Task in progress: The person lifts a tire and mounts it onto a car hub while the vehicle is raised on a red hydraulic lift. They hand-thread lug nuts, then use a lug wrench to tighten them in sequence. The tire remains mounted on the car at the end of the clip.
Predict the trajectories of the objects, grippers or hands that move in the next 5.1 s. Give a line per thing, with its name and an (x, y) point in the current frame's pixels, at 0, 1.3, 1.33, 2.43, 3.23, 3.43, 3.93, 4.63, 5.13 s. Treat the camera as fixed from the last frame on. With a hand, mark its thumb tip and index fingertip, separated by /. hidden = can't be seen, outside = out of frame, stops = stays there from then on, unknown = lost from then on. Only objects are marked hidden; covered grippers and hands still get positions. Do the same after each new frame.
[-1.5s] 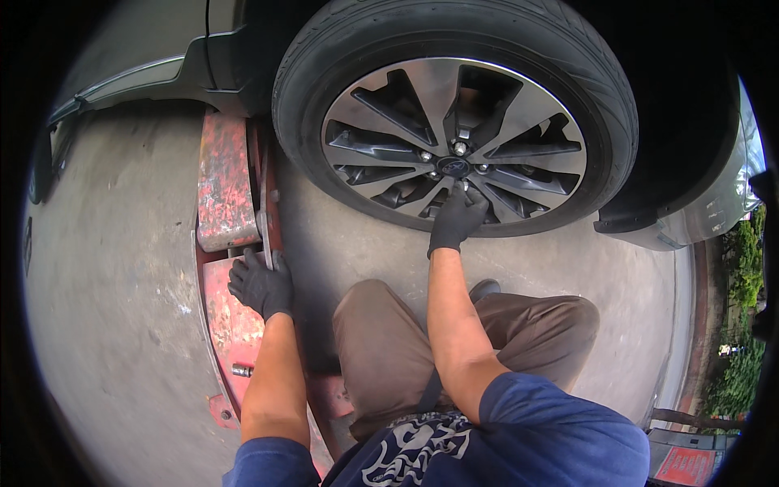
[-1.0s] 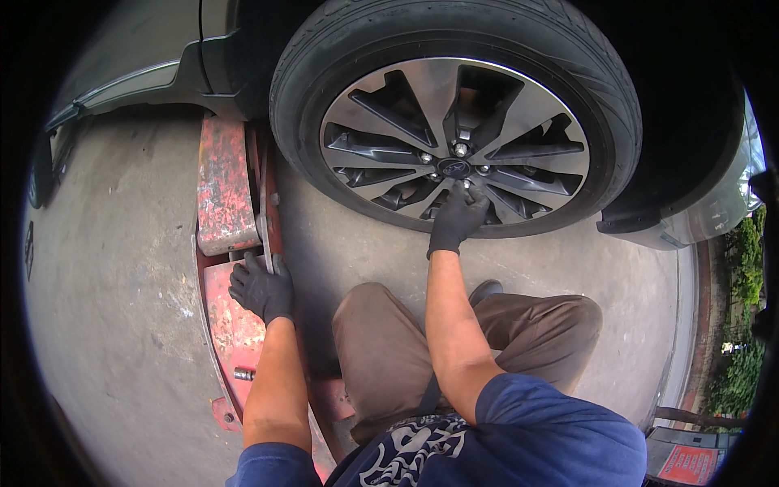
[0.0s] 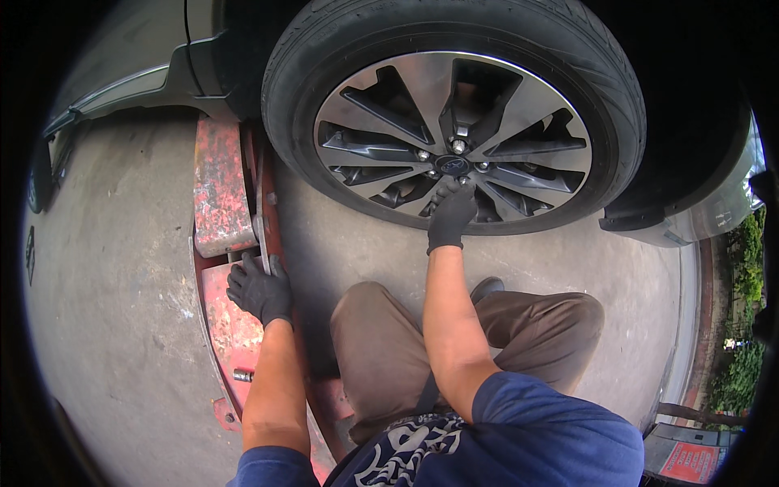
chrome L-shaped lug wrench with socket: (243, 375) (243, 375) (243, 375) (243, 375) (254, 328) (258, 314) (272, 271) (436, 224) (405, 239)
left hand: (273, 258)/(244, 254) (273, 261)/(244, 257) (273, 260)/(245, 255) (275, 252)/(246, 250) (267, 362)/(226, 368) (263, 364)/(229, 370) (268, 279)/(224, 247) (412, 205)/(419, 209) (367, 252)/(385, 263)
right hand: (470, 181)/(450, 189) (464, 182)/(449, 190) (461, 181)/(447, 188) (467, 172)/(458, 179) (426, 224)/(419, 231) (409, 236)/(405, 244) (333, 336)/(317, 282) (435, 222)/(453, 205) (446, 207)/(449, 197)

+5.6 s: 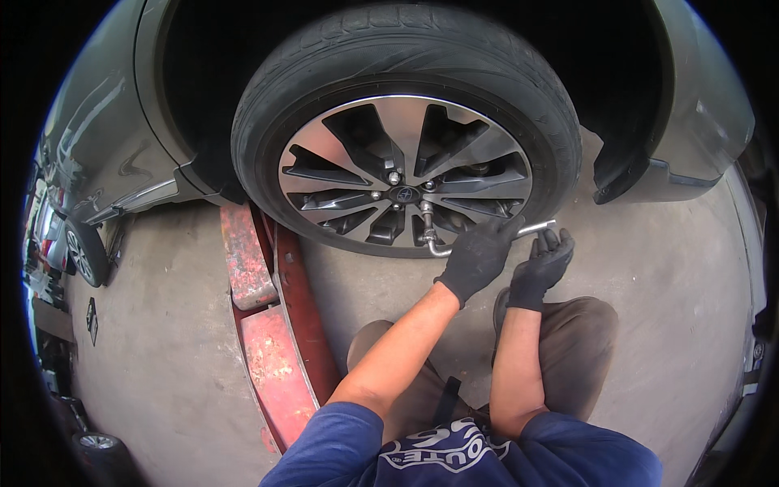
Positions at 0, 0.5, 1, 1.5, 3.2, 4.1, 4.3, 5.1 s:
chrome L-shaped lug wrench with socket: (469, 247) (384, 259) (429, 255) (461, 222) (427, 261) (431, 260) (429, 260) (429, 230)
left hand: (492, 245)/(501, 224) (344, 253)/(356, 241) (469, 274)/(476, 253) (459, 236)/(462, 212) (465, 296)/(467, 284) (490, 285)/(482, 271) (478, 277)/(478, 264) (414, 262)/(417, 261)
right hand: (561, 236)/(555, 227) (407, 235)/(410, 230) (564, 220)/(560, 214) (517, 230)/(493, 227) (443, 249)/(454, 235) (434, 308)/(433, 313) (464, 292)/(473, 295) (410, 234)/(416, 228)

